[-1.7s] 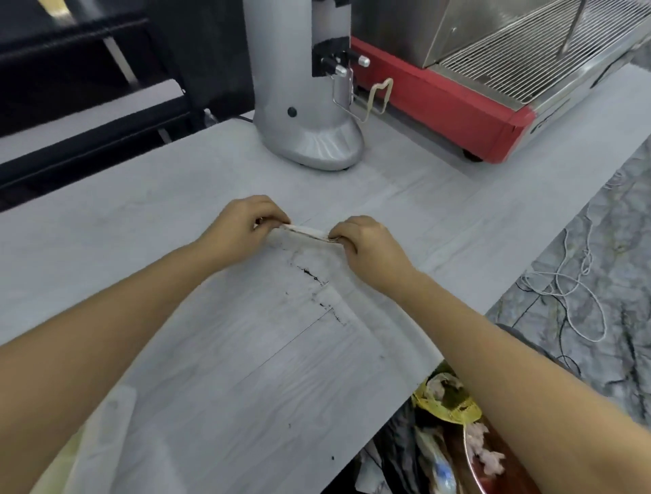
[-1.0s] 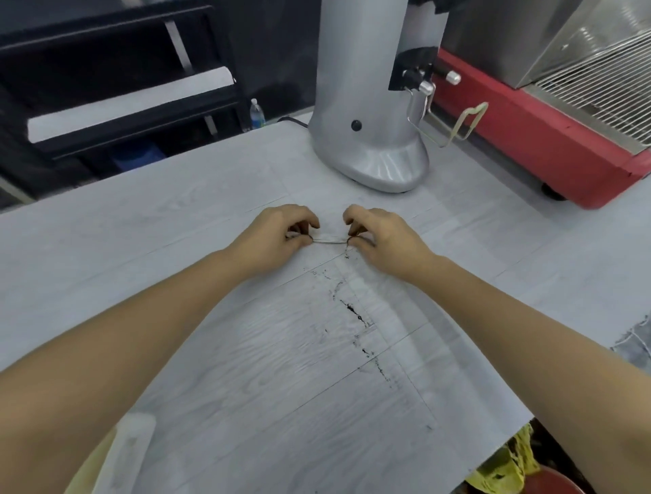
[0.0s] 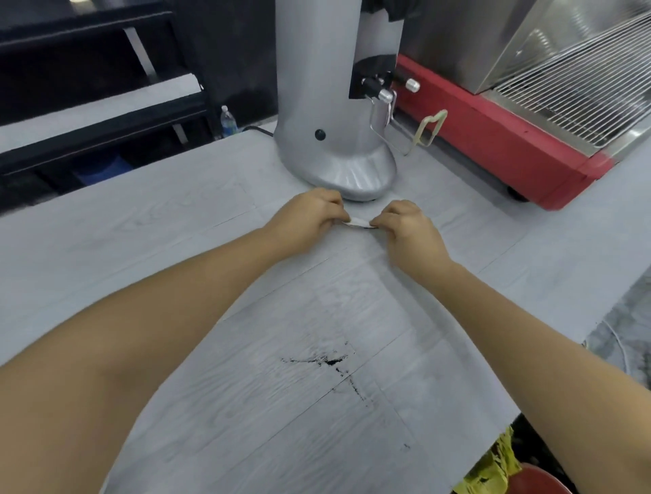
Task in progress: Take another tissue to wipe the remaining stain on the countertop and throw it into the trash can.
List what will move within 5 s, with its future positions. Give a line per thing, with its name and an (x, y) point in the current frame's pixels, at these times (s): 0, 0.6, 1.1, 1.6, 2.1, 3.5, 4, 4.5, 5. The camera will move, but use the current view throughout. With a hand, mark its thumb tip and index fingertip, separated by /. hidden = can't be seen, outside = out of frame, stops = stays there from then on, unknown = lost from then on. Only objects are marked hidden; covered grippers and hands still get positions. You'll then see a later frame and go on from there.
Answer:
folded white tissue: (359, 223) (309, 349) (424, 312) (311, 391) (270, 289) (394, 412) outside (418, 429) (189, 474)
left hand: (330, 219)/(345, 220) (284, 333)/(303, 333) (393, 298)/(409, 302) (276, 373)/(300, 374) (231, 294)/(252, 289) (365, 450)/(386, 426) outside (401, 478)/(417, 447) outside
right hand: (392, 234)/(375, 227) (344, 378)/(331, 377) (466, 345)/(445, 321) (360, 414)/(333, 404) (312, 288)/(290, 290) (415, 374)/(396, 388) (248, 471)/outside (427, 394)/(411, 405) (214, 426)/(202, 446)

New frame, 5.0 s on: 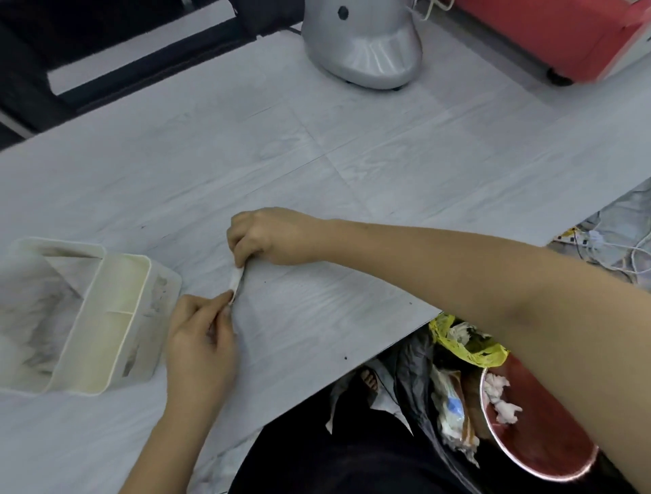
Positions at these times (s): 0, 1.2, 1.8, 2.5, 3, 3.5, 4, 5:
folded white tissue: (236, 279) (311, 228) (443, 266) (441, 262) (502, 261) (445, 218) (489, 247) (368, 306)
left hand: (222, 311)/(228, 292) (302, 263)/(311, 241) (412, 281)/(431, 269) (424, 293)/(438, 275) (472, 289)/(495, 273) (416, 227)/(432, 219) (447, 269)/(473, 254) (356, 346)/(364, 322)
right hand: (253, 251)/(245, 264) (321, 206)/(312, 217) (479, 239)/(453, 249) (451, 236)/(439, 245) (525, 241)/(505, 247) (492, 202)/(464, 210) (521, 232)/(504, 233) (373, 277)/(363, 288)

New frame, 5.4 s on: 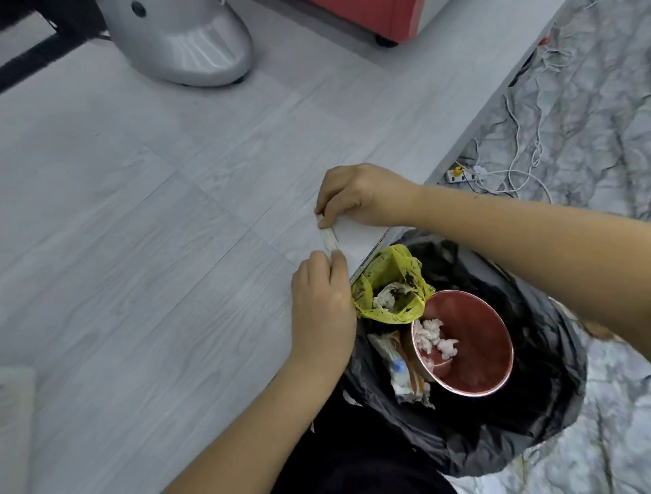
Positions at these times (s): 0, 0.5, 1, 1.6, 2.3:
folded white tissue: (330, 238) (381, 215) (364, 226) (425, 278) (397, 295)
left hand: (325, 288)/(335, 258) (357, 241)/(372, 227) (332, 249)/(348, 232) (410, 291)/(418, 274) (387, 291)/(391, 296)
right hand: (327, 214)/(321, 225) (406, 190)/(389, 199) (404, 201)/(378, 209) (444, 275)/(438, 270) (402, 307)/(398, 293)

